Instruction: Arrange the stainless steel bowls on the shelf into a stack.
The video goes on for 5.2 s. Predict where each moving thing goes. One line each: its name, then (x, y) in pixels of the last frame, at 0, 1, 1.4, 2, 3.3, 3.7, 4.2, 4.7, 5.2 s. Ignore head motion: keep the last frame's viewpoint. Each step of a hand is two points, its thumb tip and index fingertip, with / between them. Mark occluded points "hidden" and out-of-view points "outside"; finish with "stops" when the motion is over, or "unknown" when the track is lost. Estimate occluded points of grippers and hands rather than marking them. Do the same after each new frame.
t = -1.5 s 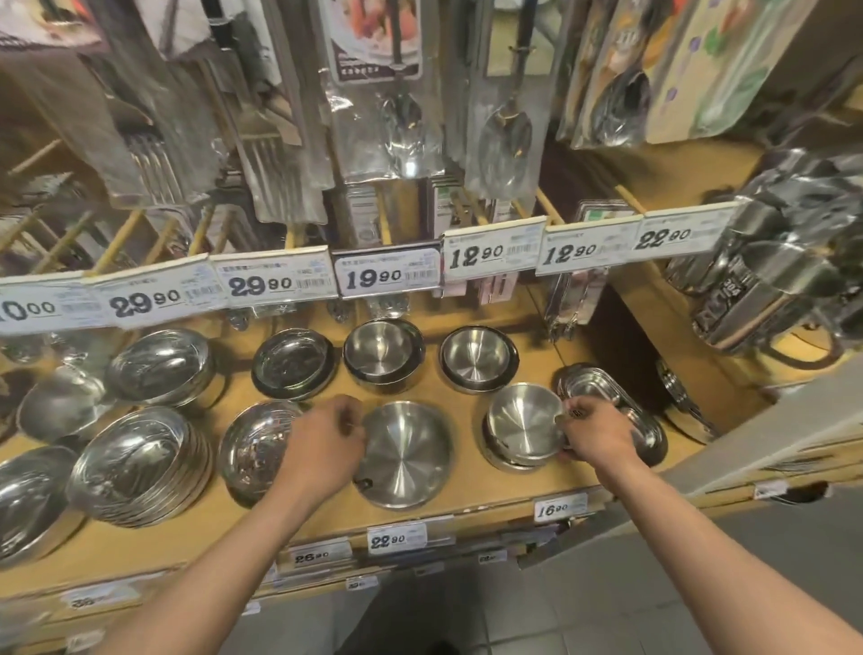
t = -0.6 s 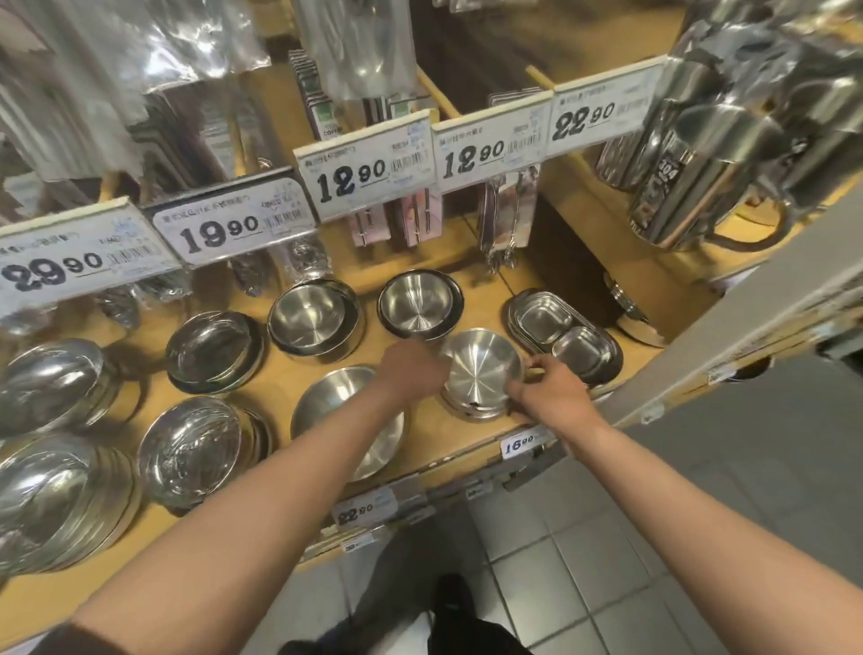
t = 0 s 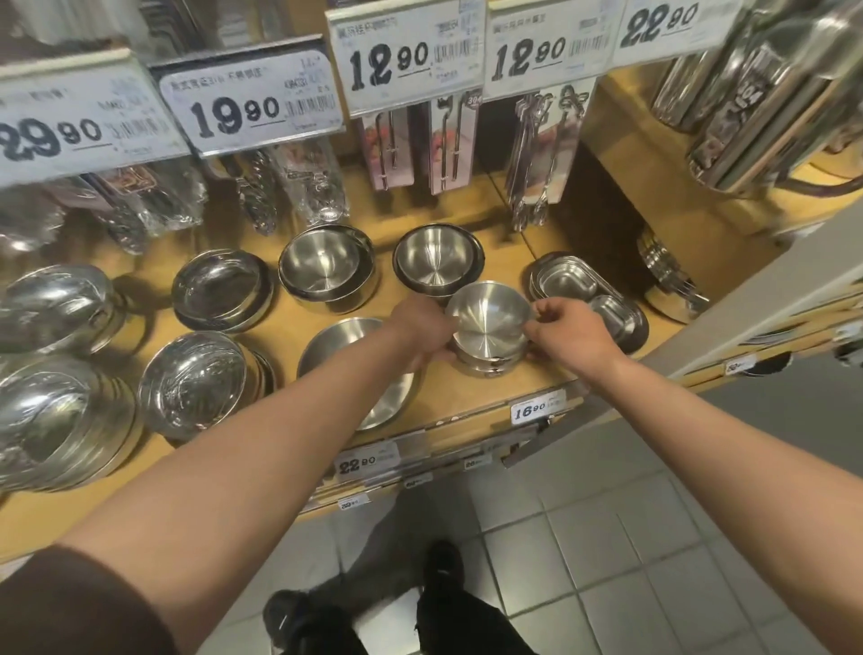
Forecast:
small brushed steel dish: (489, 319) (497, 312) (507, 321) stops
wide-rimmed shiny steel bowl: (212, 396) (212, 396) (212, 396) (212, 396) (212, 396) (212, 396) (212, 396) (212, 396) (208, 417)
left hand: (462, 322)/(461, 325) (462, 317)/(459, 327) (405, 342)/(411, 349) (304, 400)/(309, 392) (297, 365)/(278, 339) (200, 373)/(206, 353) (94, 446)/(100, 438) (174, 443)/(187, 426) (183, 444)/(176, 430)
right hand: (525, 329)/(524, 329) (530, 320)/(523, 320) (529, 334)/(529, 314) (406, 373)/(407, 353) (417, 318)/(421, 293) (395, 297)/(394, 277) (234, 370)/(252, 342) (214, 380)/(238, 356) (240, 396)/(255, 371)

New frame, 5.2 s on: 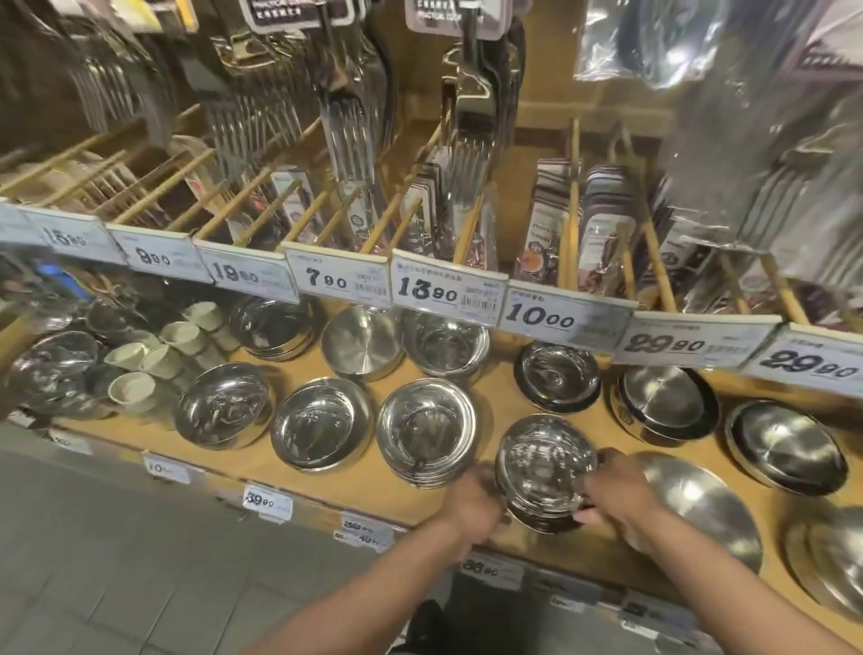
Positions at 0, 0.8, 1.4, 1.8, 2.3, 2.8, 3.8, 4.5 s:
short stack of shiny steel bowls: (545, 466) (655, 437) (546, 464) (546, 465) (552, 465) (552, 465) (552, 465) (545, 464)
wide-rimmed shiny steel bowl: (542, 493) (523, 474) (394, 447) (392, 416) (424, 412) stops
left hand: (510, 502)/(514, 489) (487, 480)/(479, 472) (361, 474)/(358, 471) (352, 446)/(356, 440) (386, 426)/(386, 415) (376, 422)/(382, 407) (385, 432)/(383, 416) (502, 479)/(510, 478)
right hand: (570, 488)/(577, 466) (688, 476)/(674, 450) (585, 494)/(571, 474) (568, 470)/(588, 465) (472, 429)/(471, 427) (460, 446)/(469, 431) (463, 445)/(470, 434) (587, 461)/(613, 447)

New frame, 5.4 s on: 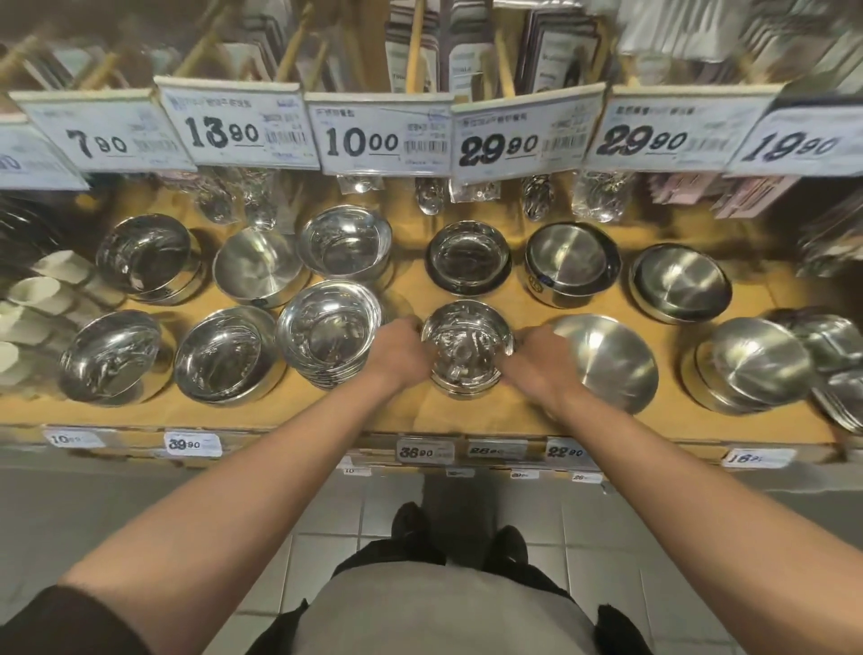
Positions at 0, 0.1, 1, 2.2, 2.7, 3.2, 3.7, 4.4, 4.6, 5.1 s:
shiny straight-sided steel bowl: (468, 255) (468, 255) (468, 255) (479, 262) (460, 263) (467, 312) (466, 328) (472, 337) stops
small brushed steel dish: (568, 255) (568, 255) (568, 255) (567, 268) (593, 273) (628, 320) (618, 330) (614, 334) (618, 333) (621, 333)
left hand: (430, 341)/(421, 331) (429, 342)/(423, 331) (445, 281)/(455, 289) (452, 254)/(459, 258) (417, 283)/(423, 283) (434, 344)/(436, 342) (433, 358)/(424, 354) (434, 362)/(435, 357) stops
right hand: (500, 355)/(498, 362) (501, 357)/(504, 363) (607, 300)/(601, 315) (599, 247)/(613, 247) (636, 269)/(643, 277) (671, 318)/(682, 324) (657, 331)/(659, 330) (654, 336)/(653, 329) (657, 335)/(658, 329) (662, 336)/(659, 333)

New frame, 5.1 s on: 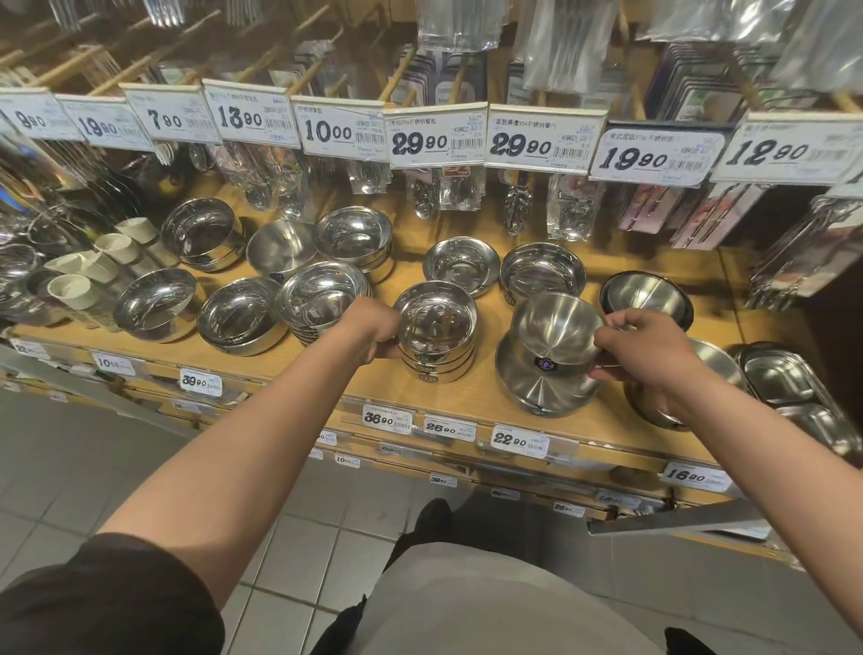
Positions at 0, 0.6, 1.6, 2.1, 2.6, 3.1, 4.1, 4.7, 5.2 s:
small brushed steel dish: (558, 328) (717, 344) (697, 363) (692, 362) (697, 363) (696, 371) stops
small brushed steel dish: (646, 298) (646, 298) (646, 298) (646, 298) (646, 298) (646, 298) (633, 307) (617, 263) (584, 294)
left hand: (401, 334)/(405, 330) (601, 306)/(603, 322) (662, 353)/(664, 356) (655, 346)/(658, 348) (665, 340)/(655, 355) (504, 308)/(518, 307) (473, 278)/(486, 272) (389, 315)/(399, 313) (366, 335)/(374, 330)
right hand: (595, 336)/(593, 333) (768, 358)/(761, 349) (746, 374)/(744, 368) (738, 368)/(742, 365) (743, 371)/(745, 372) (706, 306)/(698, 301) (662, 311)/(666, 314) (637, 276)/(641, 274) (607, 319)/(597, 309)

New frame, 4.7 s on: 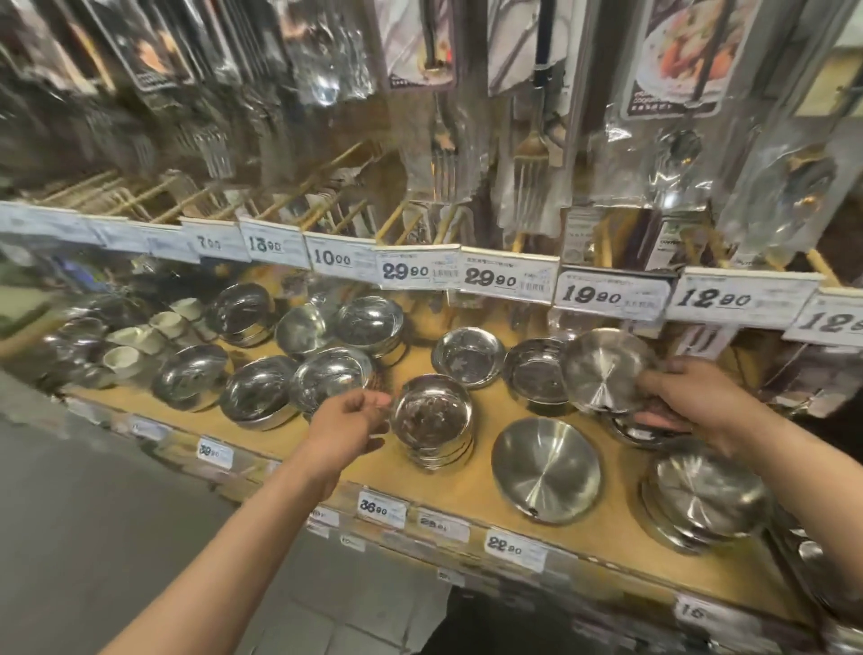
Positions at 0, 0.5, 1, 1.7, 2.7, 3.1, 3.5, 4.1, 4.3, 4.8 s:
small brushed steel dish: (608, 370) (573, 401) (579, 414) (640, 457) (732, 466) (722, 471) stops
left hand: (382, 409)/(392, 407) (358, 428)/(367, 423) (361, 395)/(369, 397) (390, 399)/(398, 400) (670, 459)/(678, 464) (664, 468)/(662, 463) (665, 467)/(662, 461) (570, 438)/(573, 431) (505, 415)/(515, 406) (395, 374)/(401, 366)
right hand: (630, 385)/(633, 383) (594, 430)/(587, 416) (596, 442)/(590, 441) (657, 504)/(653, 497) (764, 498)/(752, 496) (760, 503)/(759, 484) (759, 500)/(750, 477) (783, 491)/(768, 470) (659, 475)/(653, 452) (585, 420)/(585, 415)

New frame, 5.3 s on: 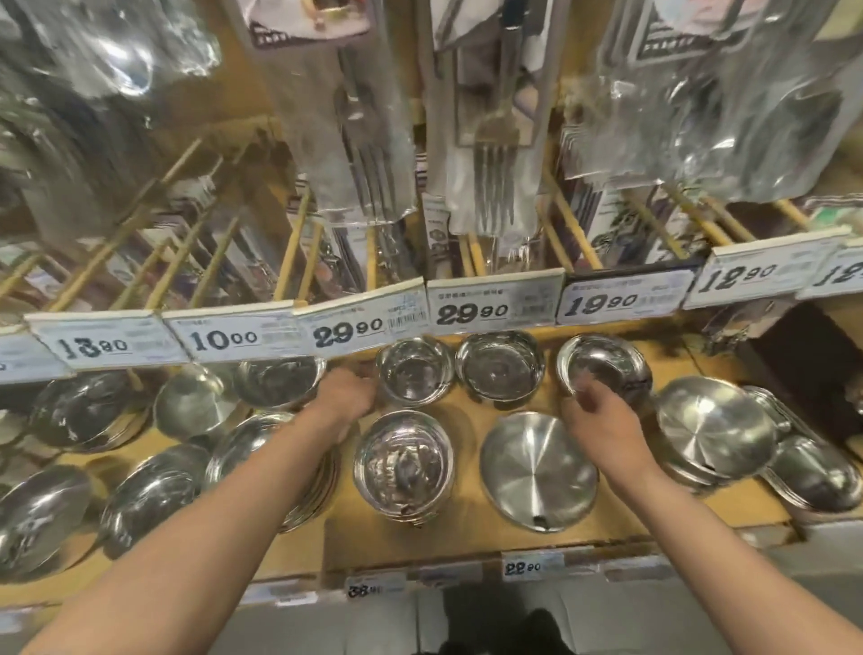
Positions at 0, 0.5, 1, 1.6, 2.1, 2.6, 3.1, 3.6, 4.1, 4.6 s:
wide-rimmed shiny steel bowl: (414, 370) (413, 372) (411, 363) (411, 368) (410, 369) (405, 366) (392, 369) (370, 372) (349, 396) (261, 540)
wide-rimmed steel bowl with blue sticker: (603, 367) (603, 367) (601, 373) (595, 372) (593, 372) (594, 367) (584, 365) (552, 378) (536, 400) (477, 442)
left hand: (380, 384)/(383, 385) (392, 390)/(384, 386) (386, 357)/(386, 380) (379, 365)/(384, 374) (382, 365)/(382, 374) (375, 364)/(383, 357) (361, 389)/(364, 372) (335, 395)/(337, 392) (311, 426)/(315, 425) (216, 590)/(211, 576)
right hand: (564, 399)/(566, 383) (580, 426)/(574, 412) (579, 408)/(608, 394) (576, 400)/(598, 391) (585, 392)/(596, 402) (587, 389)/(590, 391) (578, 386)/(591, 405) (561, 417)/(582, 413) (556, 444)/(572, 418) (520, 488)/(517, 453)

